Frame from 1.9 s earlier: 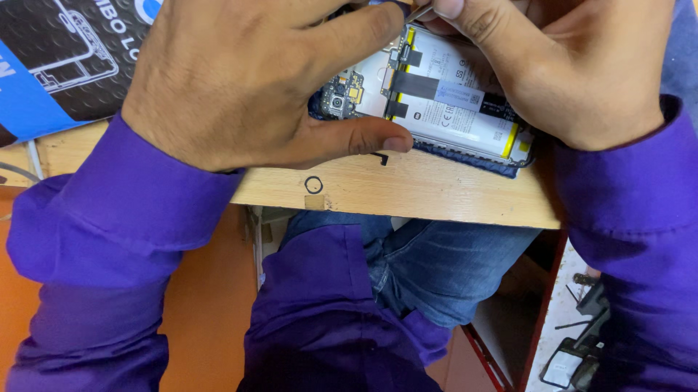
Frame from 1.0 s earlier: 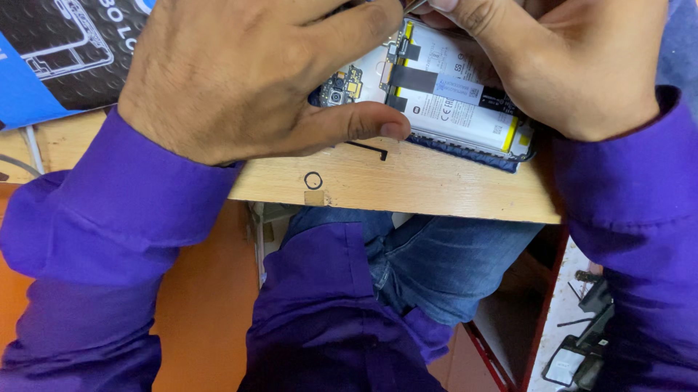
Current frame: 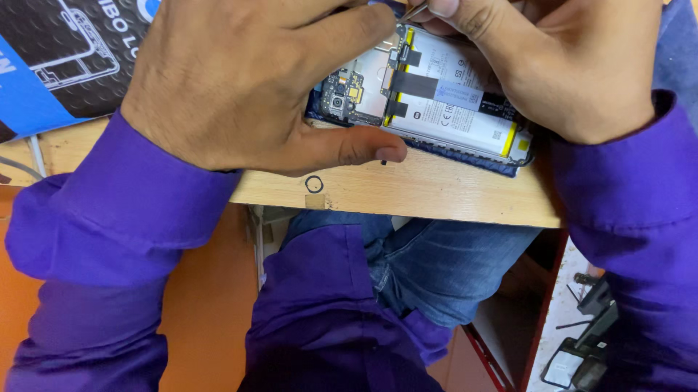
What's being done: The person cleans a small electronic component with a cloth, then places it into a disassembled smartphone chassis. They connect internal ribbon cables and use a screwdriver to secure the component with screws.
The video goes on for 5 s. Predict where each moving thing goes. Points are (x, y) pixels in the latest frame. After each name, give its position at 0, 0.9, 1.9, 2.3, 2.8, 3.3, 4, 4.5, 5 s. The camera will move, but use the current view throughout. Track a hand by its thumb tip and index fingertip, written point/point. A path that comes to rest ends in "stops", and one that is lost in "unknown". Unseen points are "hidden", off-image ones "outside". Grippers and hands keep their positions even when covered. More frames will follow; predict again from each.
open smartphone chassis with battery: (423, 94) (420, 92) (422, 86) (439, 48) stops
metal tweezers: (417, 11) (413, 13) outside outside outside hidden hidden hidden hidden
left hand: (358, 150)/(353, 31) (352, 151)/(353, 33) (370, 123)/(342, 35) (392, 168)/(380, 85) (416, 172)/(377, 85) (412, 187)/(354, 94) (402, 190)/(337, 81) stops
right hand: (463, 10)/outside (455, 4)/outside outside outside outside outside outside outside outside

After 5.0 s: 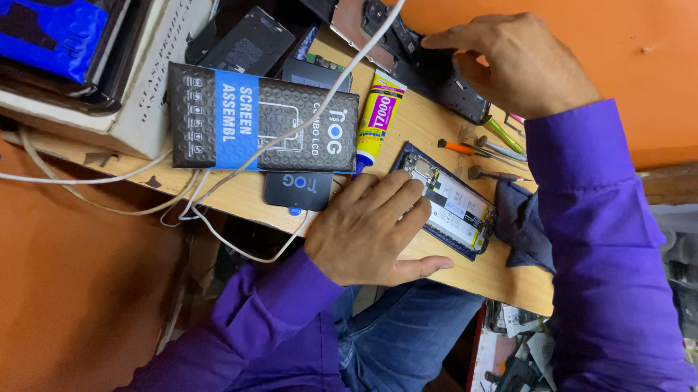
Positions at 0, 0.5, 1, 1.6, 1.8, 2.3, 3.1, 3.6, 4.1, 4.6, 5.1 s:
dark phone back cover: (445, 85) (445, 85) (445, 85) (445, 85) (445, 85) (445, 85) (445, 85) (445, 85) (454, 101) (438, 117) (446, 133)
black plastic inner frame piece: (393, 29) (393, 29) (393, 29) (393, 29) (393, 29) (393, 29) (451, 71) (445, 70) (450, 37) (525, 109) (525, 109)
pink and white toothbrush: (504, 112) (504, 112) (504, 112) (504, 112) (504, 112) (504, 112) (504, 112) (504, 112) (504, 112) (504, 112) (486, 124)
left hand: (445, 269)/(421, 207) (449, 267)/(423, 210) (449, 263)/(424, 209) (451, 261)/(430, 207) (449, 258)/(434, 205) (447, 252)/(437, 202) (470, 114)/(473, 104) (429, 76)/(465, 57) (403, 39)/(436, 3) (411, 131)/(426, 98) (417, 143)/(428, 114)
right hand: (464, 60)/(440, 45) (476, 54)/(447, 47) (477, 80)/(459, 69) (479, 160)/(481, 145) (492, 160)/(493, 149) (493, 139)/(500, 134) (492, 154)/(500, 151) (513, 157)/(514, 158) (510, 161)/(513, 157) (499, 170)/(501, 166) (510, 148)/(515, 138)

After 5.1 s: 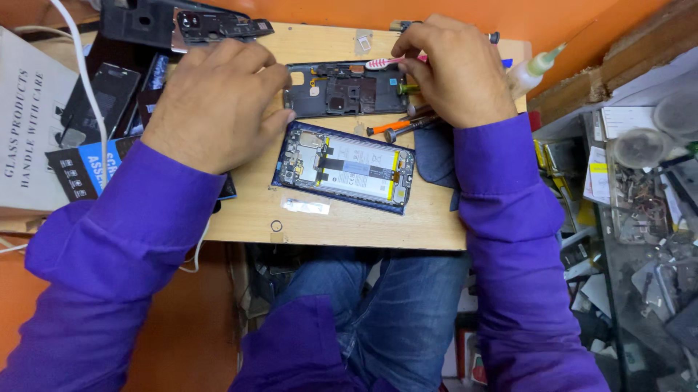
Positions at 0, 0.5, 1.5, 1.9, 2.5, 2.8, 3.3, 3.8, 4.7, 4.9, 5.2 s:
small black speaker module: (333, 71) (337, 71) (355, 47) (352, 86) (362, 92) (435, 115) (419, 170) (415, 169) stops
pink and white toothbrush: (425, 59) (424, 41) (456, 49) stops
left hand: (285, 114)/(276, 81) (323, 87)/(312, 68) (325, 52)/(333, 41) (331, 69)/(338, 52) (319, 99)/(318, 79) (370, 185)/(368, 155) (372, 194)/(370, 163) (375, 192)/(373, 162) stops
right hand: (405, 71)/(403, 59) (423, 50)/(415, 39) (408, 28)/(409, 15) (368, 80)/(359, 49) (377, 104)/(365, 51) (439, 114)/(445, 78) (430, 166)/(429, 144) (418, 170)/(417, 142) (409, 182)/(419, 141) (405, 190)/(415, 135) (407, 194)/(417, 138)

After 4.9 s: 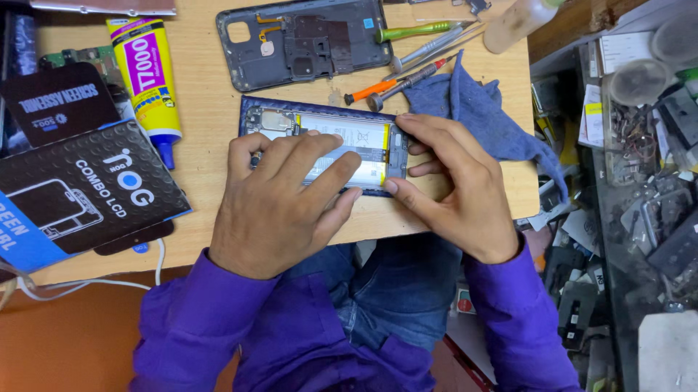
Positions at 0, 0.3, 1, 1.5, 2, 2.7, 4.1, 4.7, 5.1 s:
open smartphone chassis with battery: (324, 146) (325, 151) (328, 154) (320, 157) (317, 152) (335, 151) (373, 148) (353, 154) (349, 144)
small black speaker module: (397, 156) (399, 158) (399, 161) (394, 168) (390, 164) (407, 157) (462, 155) (444, 157) (413, 160)
left hand: (353, 193)/(350, 158) (355, 196)/(355, 159) (364, 202)/(367, 160) (398, 204)/(393, 152) (394, 206)/(392, 151) (415, 214)/(414, 135) (473, 158)/(485, 139) (449, 169)/(447, 149) (349, 193)/(346, 106)
right hand: (389, 185)/(400, 119) (392, 191)/(402, 120) (427, 149)/(415, 125) (409, 140)/(412, 128) (399, 128)/(413, 133) (413, 169)/(424, 129) (441, 161)/(453, 138) (426, 166)/(440, 147) (417, 135)/(431, 135)

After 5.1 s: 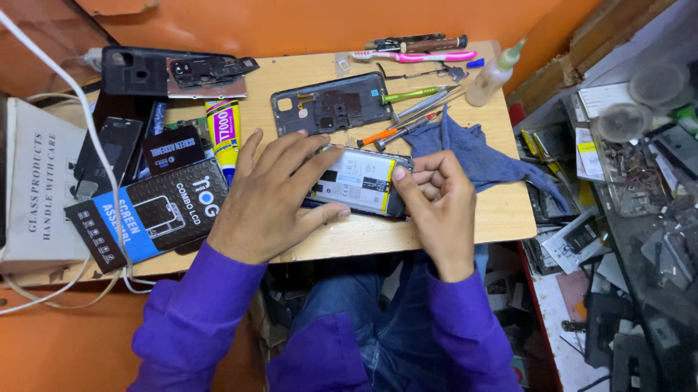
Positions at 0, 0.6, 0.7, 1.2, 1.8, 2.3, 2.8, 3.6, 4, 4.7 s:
open smartphone chassis with battery: (349, 180) (336, 171) (336, 171) (336, 171) (336, 171) (336, 171) (331, 171) (328, 175) stops
small black speaker module: (399, 189) (379, 172) stops
black motherboard cover with graphite sheet: (338, 110) (338, 110) (340, 101) (347, 94) (400, 37) (388, 52) (309, 156) (304, 161) stops
left hand: (344, 210)/(336, 147) (321, 210)/(316, 191) (314, 208)/(308, 194) (301, 199)/(285, 175) (293, 201)/(274, 180) (275, 191)/(252, 170) (260, 195)/(247, 173) (272, 189)/(257, 180) (273, 188)/(259, 187) (276, 190)/(266, 181)
right hand: (398, 169)/(412, 170) (337, 120)/(343, 96) (325, 126)/(319, 87) (326, 122)/(303, 70) outside/(350, 23) (379, 12)/(331, 41) (278, 191)/(254, 135) (281, 178)/(255, 138) (285, 181)/(255, 142) (285, 181)/(268, 142)

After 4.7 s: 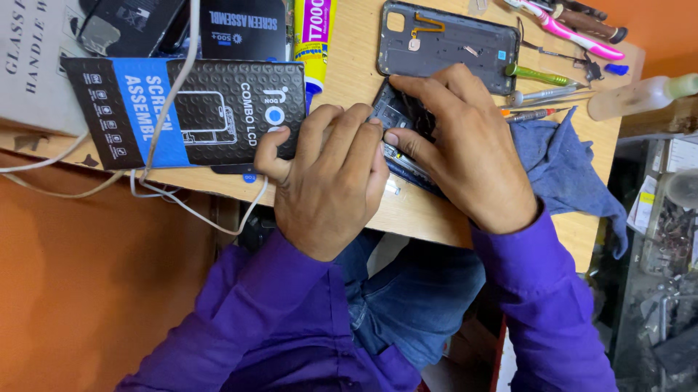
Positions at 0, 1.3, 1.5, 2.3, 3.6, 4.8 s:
open smartphone chassis with battery: (420, 142) (442, 150) (440, 151) (443, 148) (465, 155) (465, 155)
black motherboard cover with graphite sheet: (401, 118) (402, 134) (409, 138) stops
green screwdriver: (541, 76) (541, 76) (541, 76) (550, 54) outside (558, 20)
silver screwdriver: (544, 95) (544, 95) (544, 95) (544, 95) (556, 75) (507, 64)
left hand: (375, 146)/(371, 129) (389, 159)/(382, 144) (385, 155)/(382, 143) (392, 155)/(396, 130) (539, 97)/(550, 76) (548, 79)/(564, 34)
right hand: (391, 140)/(398, 81) (406, 169)/(423, 122) (538, 110)/(541, 90) (561, 54)/(568, 38) (604, 24)/outside (529, 87)/(521, 52)

